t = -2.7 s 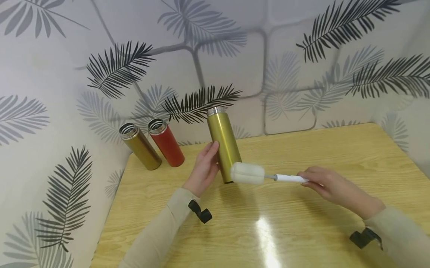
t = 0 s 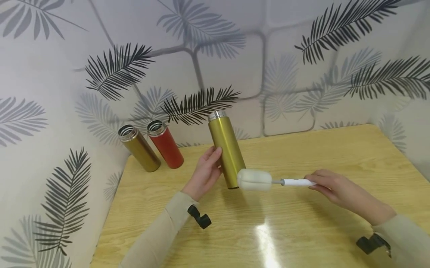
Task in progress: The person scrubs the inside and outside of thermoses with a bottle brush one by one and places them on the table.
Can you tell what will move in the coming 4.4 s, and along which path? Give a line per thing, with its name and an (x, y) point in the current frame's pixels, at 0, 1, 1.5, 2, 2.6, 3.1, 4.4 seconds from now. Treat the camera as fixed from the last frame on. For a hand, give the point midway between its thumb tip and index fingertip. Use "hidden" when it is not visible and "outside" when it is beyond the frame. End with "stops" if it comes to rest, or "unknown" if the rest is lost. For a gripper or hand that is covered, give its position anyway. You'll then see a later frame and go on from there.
yellow-gold thermos: (227, 150) (235, 161) (236, 162) (236, 157) (227, 150) (234, 155) (230, 152)
white sponge bottle brush: (281, 182) (276, 153) (278, 142) (274, 158) (273, 180) (276, 164) (274, 165)
left hand: (224, 145) (232, 156) (233, 156) (230, 151) (223, 146) (226, 150) (226, 146)
right hand: (301, 180) (296, 158) (296, 150) (291, 164) (291, 179) (294, 168) (290, 170)

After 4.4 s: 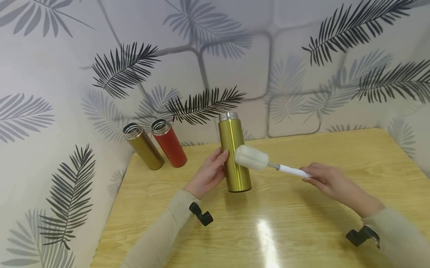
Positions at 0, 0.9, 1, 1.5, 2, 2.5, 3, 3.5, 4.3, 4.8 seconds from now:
yellow-gold thermos: (234, 153) (223, 142) (224, 142) (231, 140) (230, 143) (230, 142) (232, 140) (202, 140) (195, 140) (196, 140)
white sponge bottle brush: (277, 167) (283, 179) (284, 174) (278, 168) (277, 174) (277, 177) (272, 175) (281, 177) (285, 180) (288, 175)
left hand: (229, 147) (223, 140) (225, 140) (231, 141) (231, 142) (231, 142) (233, 142) (207, 140) (200, 140) (199, 141)
right hand: (294, 173) (306, 178) (305, 176) (300, 169) (299, 174) (299, 176) (293, 174) (303, 180) (306, 182) (311, 181)

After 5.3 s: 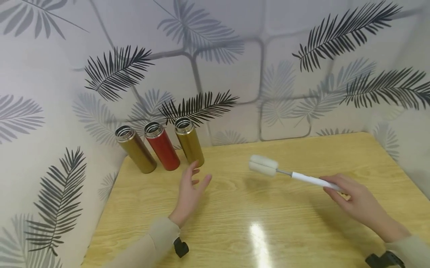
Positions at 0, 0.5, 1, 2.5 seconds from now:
white sponge bottle brush: (294, 175) (333, 167) (352, 166) (345, 173)
left hand: (206, 164) (211, 182) (207, 185) unknown
right hand: (315, 181) (349, 179) (363, 179) unknown

